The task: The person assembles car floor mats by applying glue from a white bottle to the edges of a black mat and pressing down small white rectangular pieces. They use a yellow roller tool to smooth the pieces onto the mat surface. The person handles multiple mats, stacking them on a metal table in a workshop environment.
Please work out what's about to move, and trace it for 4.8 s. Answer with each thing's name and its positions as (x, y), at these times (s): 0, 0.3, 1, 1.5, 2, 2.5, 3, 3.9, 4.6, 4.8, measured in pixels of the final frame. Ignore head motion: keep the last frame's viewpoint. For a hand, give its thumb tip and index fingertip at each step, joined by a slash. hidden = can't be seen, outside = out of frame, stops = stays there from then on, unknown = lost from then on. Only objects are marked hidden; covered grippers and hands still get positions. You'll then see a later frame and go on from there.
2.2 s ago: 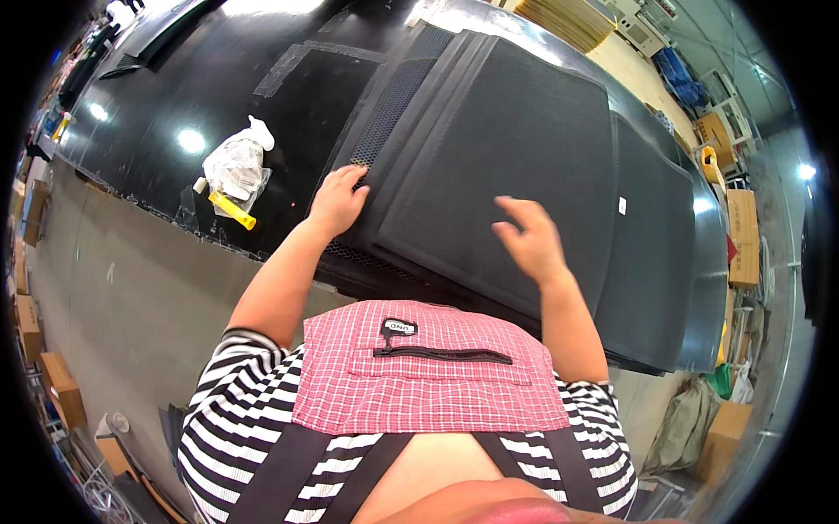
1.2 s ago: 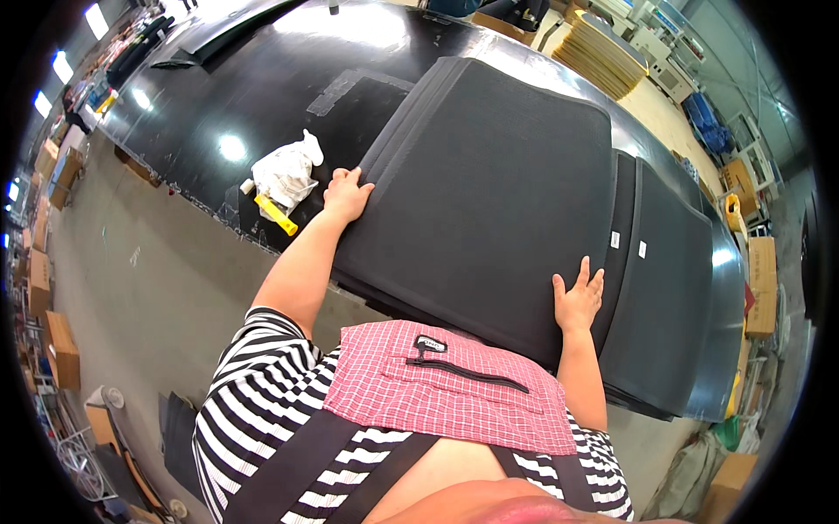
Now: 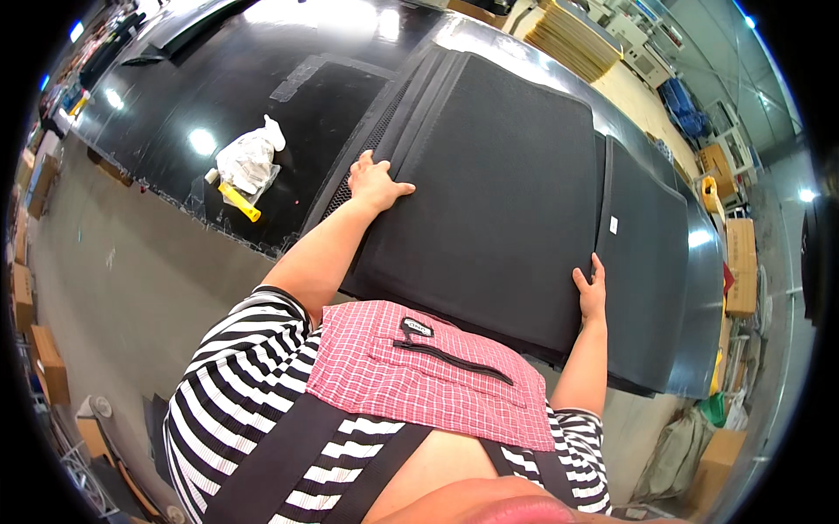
black rubber mat: (492, 196) (498, 194) (493, 205) (502, 206) (509, 210) (512, 210) (571, 230) (532, 211) (522, 206) (514, 208)
black rubber mat: (416, 136) (416, 133) (418, 122) (441, 96) (437, 139) (424, 174) stops
black rubber mat: (397, 131) (402, 125) (401, 120) (380, 167) stops
left hand: (410, 190)/(381, 163) (406, 180)/(382, 158) (400, 169)/(374, 148) (463, 133)/(441, 112) (430, 184)/(414, 160) (436, 193)/(419, 172) (577, 118)/(560, 113) (457, 191)/(449, 166) (459, 198)/(451, 175) (467, 214)/(456, 189)
right hand: (576, 270)/(593, 256) (578, 261)/(581, 261) (560, 276)/(567, 273) (636, 270)/(639, 264) (484, 274)/(501, 240) (499, 280)/(511, 246) (642, 241)/(636, 222) (493, 266)/(512, 233) (508, 266)/(526, 234) (516, 269)/(532, 236)

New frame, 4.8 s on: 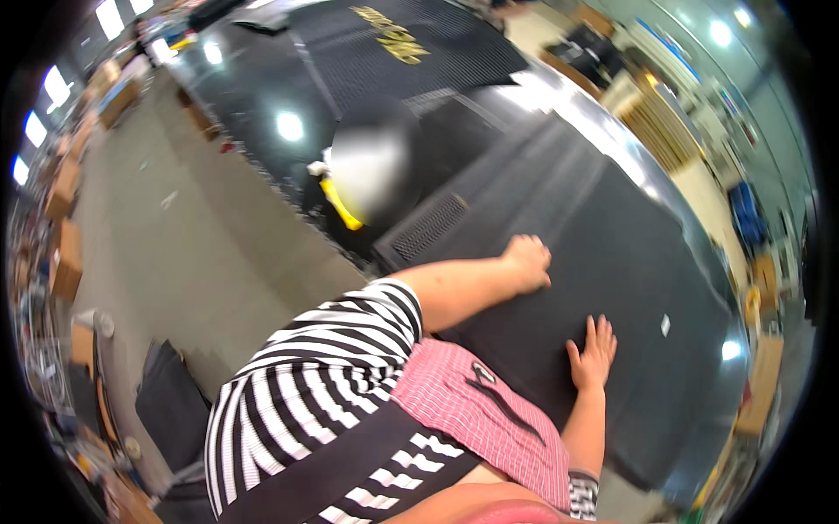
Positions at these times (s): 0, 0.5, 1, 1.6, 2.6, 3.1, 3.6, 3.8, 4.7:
white glue bottle: (391, 153) (391, 153) (391, 153) (401, 146) (472, 280) (473, 301) (468, 299) stops
left hand: (545, 283)/(541, 257) (440, 335)/(454, 322) (432, 305)/(435, 293) (406, 155)/(387, 148) (375, 196)/(379, 195) (371, 189)/(373, 190) (372, 187)/(372, 187) (370, 185)/(370, 185) (374, 195)/(369, 196)
right hand: (571, 344)/(594, 318) (572, 347)/(595, 319) (504, 334)/(514, 301) (483, 340)/(494, 318) (450, 285)/(461, 273) (451, 304)/(463, 291) unknown

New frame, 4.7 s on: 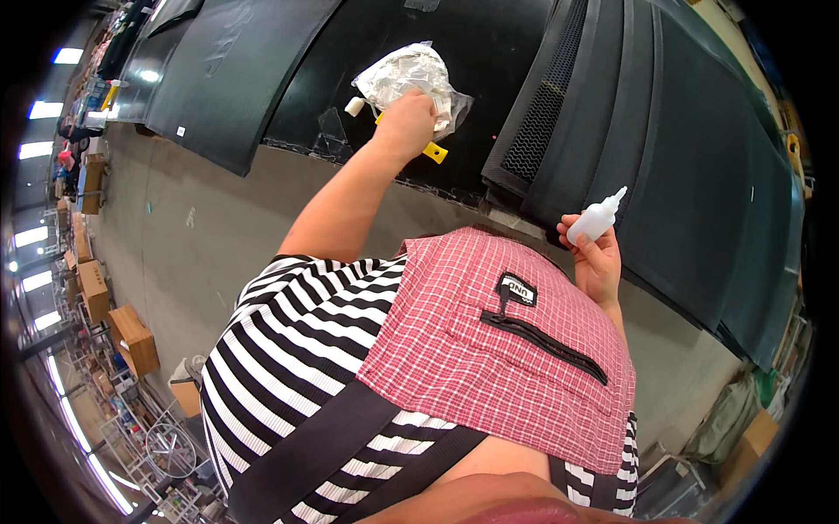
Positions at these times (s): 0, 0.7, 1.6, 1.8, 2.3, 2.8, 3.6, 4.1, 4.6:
white glue bottle: (595, 219) (653, 228) (694, 141) (679, 109) (637, 57) (629, 53) (627, 53) (620, 52) (619, 58)
bunch of small white labels: hidden (465, 126) (569, 145) (583, 141) (600, 165) (604, 167) (608, 171) stops
left hand: (434, 115)/(427, 118) (461, 131)/(450, 135) (564, 150)/(555, 147) (576, 144)/(570, 140) (594, 168)/(590, 167) (596, 172)/(596, 169) (598, 177)/(600, 171) stops
right hand: (580, 232)/(584, 214) (670, 253)/(648, 225) (704, 138)/(692, 133) (681, 100)/(675, 99) (637, 46)/(630, 53) (623, 45)/(620, 49) (617, 45)/(613, 49) (612, 46)/(609, 52) (609, 53)/(608, 57)

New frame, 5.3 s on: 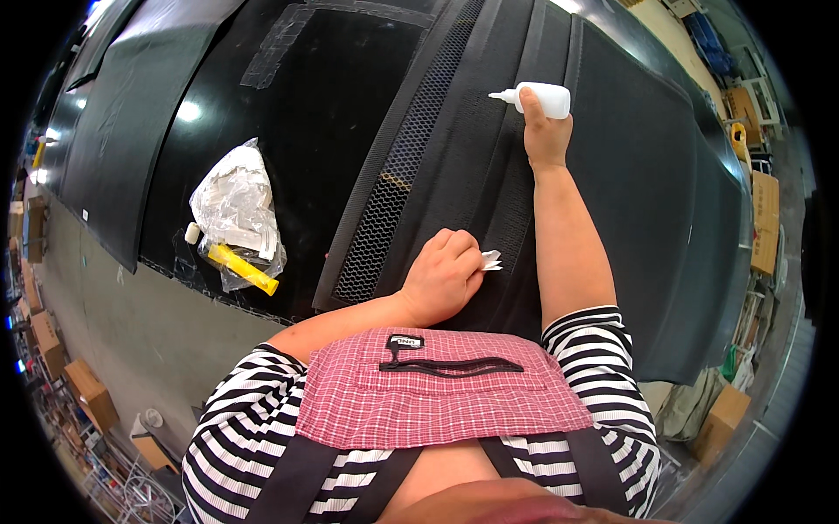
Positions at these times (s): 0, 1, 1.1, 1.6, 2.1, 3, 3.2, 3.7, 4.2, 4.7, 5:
white glue bottle: (539, 100) (534, 105) (534, 105) (528, 106) (538, 106) (532, 99) (525, 102) (530, 105) (586, 102) (579, 124) (571, 117)
right hand: (521, 91)/(522, 91) (521, 97)/(519, 99) (520, 98)/(519, 100) (512, 100)/(512, 102) (525, 97)/(521, 100) (519, 92)/(516, 95) (512, 94)/(512, 97) (516, 97)/(517, 99) (604, 102)/(574, 99) (570, 113)/(563, 115) (563, 109)/(555, 110)

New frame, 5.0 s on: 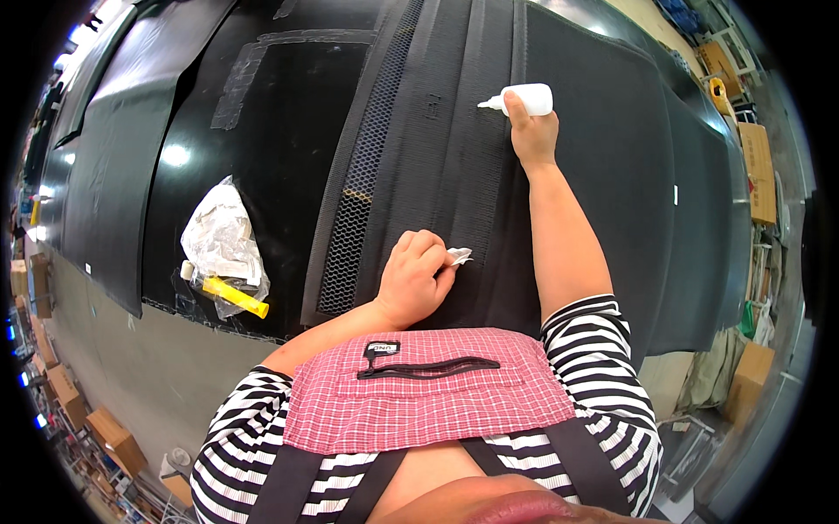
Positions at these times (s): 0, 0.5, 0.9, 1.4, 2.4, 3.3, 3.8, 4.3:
white glue bottle: (522, 101) (523, 109) (534, 113) (533, 107) (532, 119) (527, 110) (528, 110) (588, 121)
right hand: (511, 94)/(507, 97) (511, 104)/(508, 106) (521, 105)/(516, 107) (520, 99)/(519, 103) (520, 113)/(516, 115) (515, 102)/(513, 107) (516, 105)/(514, 108) (579, 111)/(574, 111)

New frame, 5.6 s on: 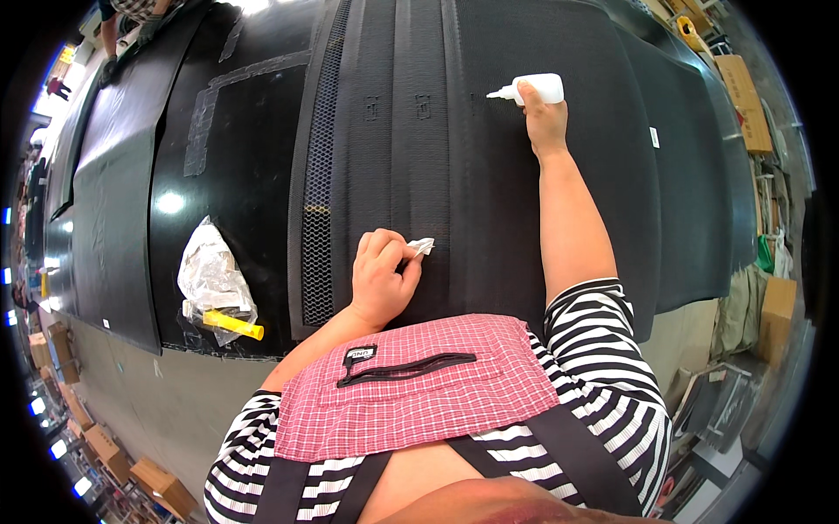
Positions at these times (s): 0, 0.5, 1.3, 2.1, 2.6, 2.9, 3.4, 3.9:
white glue bottle: (534, 89) (531, 97) (534, 89) (526, 90) (527, 91) (532, 92) (531, 101) (444, 99)
right hand: (523, 83)/(518, 85) (519, 93)/(515, 94) (520, 83)/(514, 86) (513, 84)/(510, 87) (516, 87)/(512, 89) (521, 87)/(514, 88) (521, 94)/(517, 95) (459, 81)/(429, 105)

